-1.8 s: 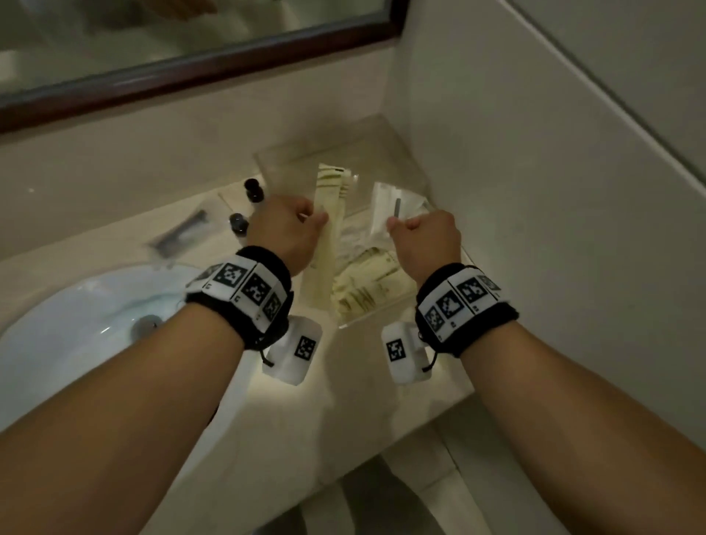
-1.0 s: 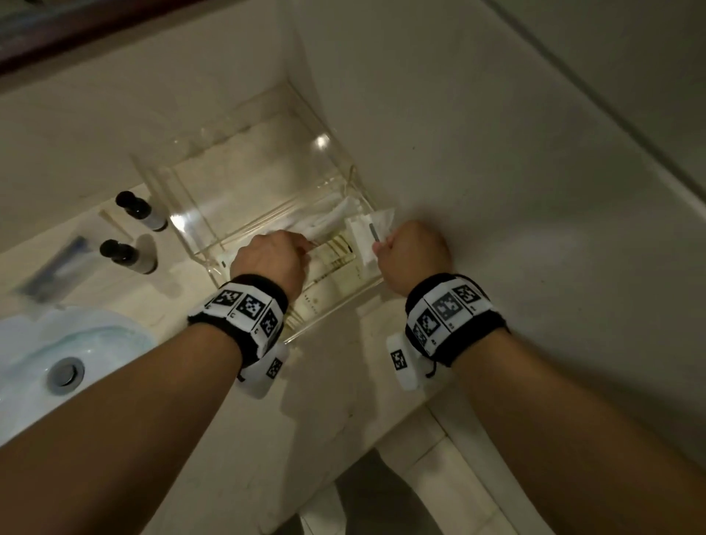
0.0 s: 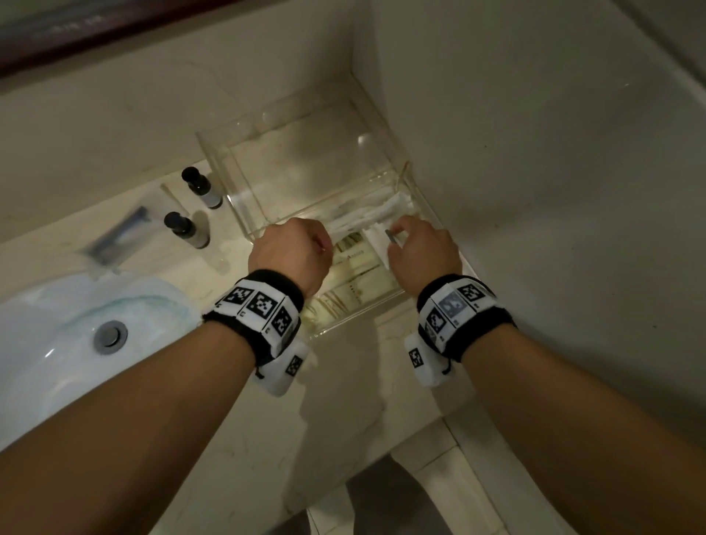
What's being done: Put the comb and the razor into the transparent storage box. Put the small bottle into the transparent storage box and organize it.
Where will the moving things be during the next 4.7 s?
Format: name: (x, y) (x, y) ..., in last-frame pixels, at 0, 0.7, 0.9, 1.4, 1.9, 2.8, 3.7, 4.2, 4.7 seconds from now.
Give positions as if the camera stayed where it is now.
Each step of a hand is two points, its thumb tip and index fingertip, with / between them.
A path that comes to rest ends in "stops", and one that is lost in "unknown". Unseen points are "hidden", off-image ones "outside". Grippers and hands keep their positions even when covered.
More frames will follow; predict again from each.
small white sachet: (386, 238) (402, 239) stops
razor in translucent wrapper: (121, 233) (121, 233) (121, 233) (131, 229) (99, 221) (360, 254) (372, 272) (360, 292) (360, 292)
left hand: (323, 248)/(330, 253) (128, 258)/(135, 255) (102, 249)/(98, 234) (123, 246)/(116, 238) (86, 244)/(86, 237) (342, 265)/(342, 266) (355, 284)/(344, 280) (300, 240)/(272, 236) (187, 232)/(172, 218)
right hand: (395, 244)/(389, 230) (197, 224)/(209, 215) (177, 225)/(189, 215) (231, 222)/(244, 214) (222, 236)/(237, 231) (424, 232)/(425, 235) (385, 223)/(388, 227) (320, 202)/(327, 206) (223, 182)/(237, 176)

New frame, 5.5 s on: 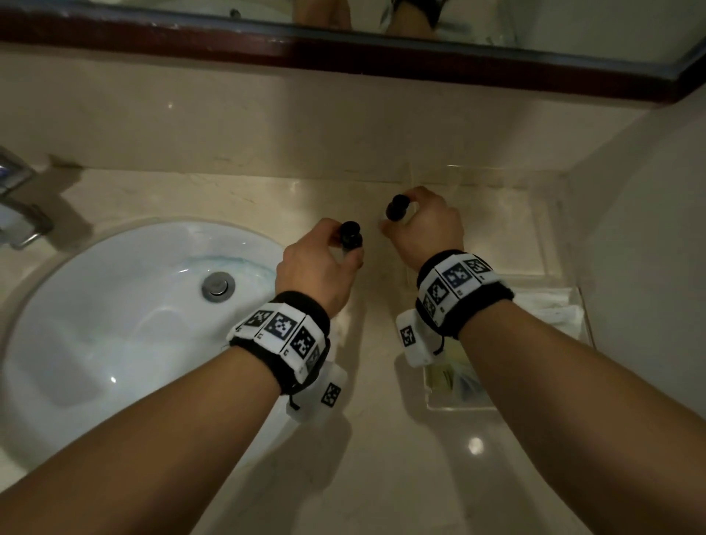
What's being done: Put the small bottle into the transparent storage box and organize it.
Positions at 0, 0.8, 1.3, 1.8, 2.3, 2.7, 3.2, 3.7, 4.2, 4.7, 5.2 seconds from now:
small dark bottle with white label: (350, 239) (406, 275) (449, 327) (450, 323) (439, 327) (444, 330) (455, 315) stops
small dark bottle with white label: (397, 210) (485, 225) (633, 316) (602, 350) (576, 348) (572, 348) (574, 349) stops
left hand: (360, 244)/(348, 231) (420, 273)/(400, 267) (462, 316)/(436, 303) (459, 316)/(433, 294) (445, 313)/(425, 298) (448, 314)/(429, 313) (545, 388)/(506, 319) (518, 395)/(495, 315) (514, 384)/(494, 312) (522, 391)/(491, 305) (518, 386)/(484, 307)
right hand: (385, 216)/(400, 201) (476, 216)/(492, 230) (630, 314)/(646, 312) (596, 368)/(630, 336) (573, 360)/(585, 344) (573, 358)/(577, 348) (525, 366)/(542, 319) (505, 366)/(517, 310) (508, 359)/(511, 306) (516, 361)/(554, 302) (509, 362)/(526, 308)

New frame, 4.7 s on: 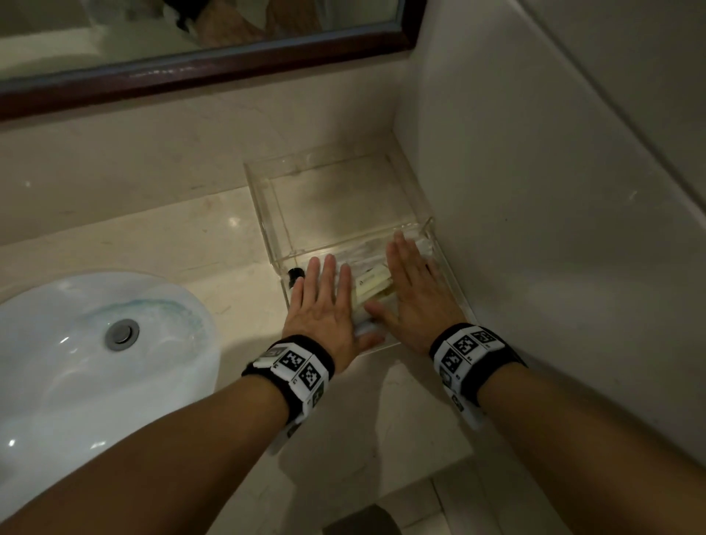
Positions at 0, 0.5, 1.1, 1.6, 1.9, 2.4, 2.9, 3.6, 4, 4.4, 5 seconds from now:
left hand: (386, 328)/(346, 263) (383, 325)/(343, 267) (379, 322)/(337, 261) (385, 322)/(341, 265) (383, 319)/(344, 264) (385, 333)/(369, 279) (381, 333)/(367, 279) (296, 321)/(285, 332) (304, 312)/(295, 335) (304, 318)/(290, 333) (290, 295)/(292, 306)
right hand: (368, 303)/(390, 243) (363, 306)/(380, 256) (371, 293)/(393, 240) (381, 286)/(400, 242) (381, 285)/(398, 243) (367, 297)/(380, 250) (364, 296)/(373, 254) (434, 293)/(449, 288) (441, 294)/(455, 290) (443, 299)/(456, 288) (438, 275)/(446, 268)

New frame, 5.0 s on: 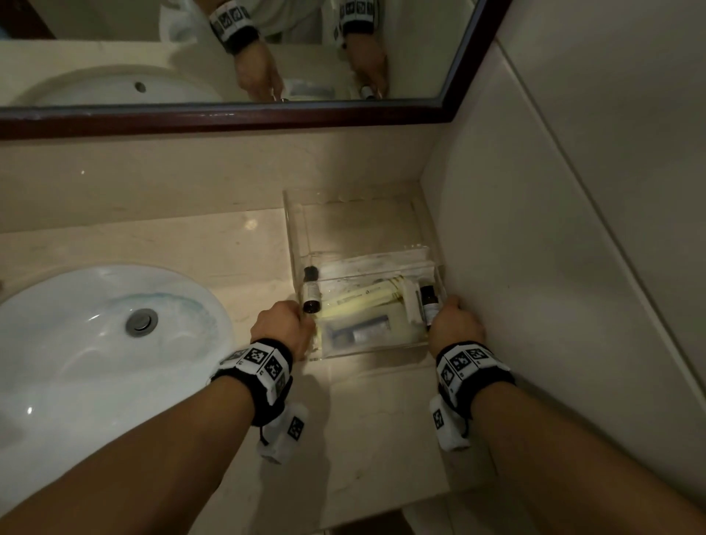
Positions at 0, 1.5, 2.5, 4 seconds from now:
transparent storage box with lid: (364, 276) (362, 255) (363, 245) (359, 236)
left hand: (306, 317)/(306, 326) (314, 289)/(313, 304) (334, 298)/(303, 288) (323, 278)/(318, 274)
right hand: (441, 320)/(449, 314) (403, 276)/(437, 289) (412, 263)/(414, 276) (419, 256)/(413, 263)

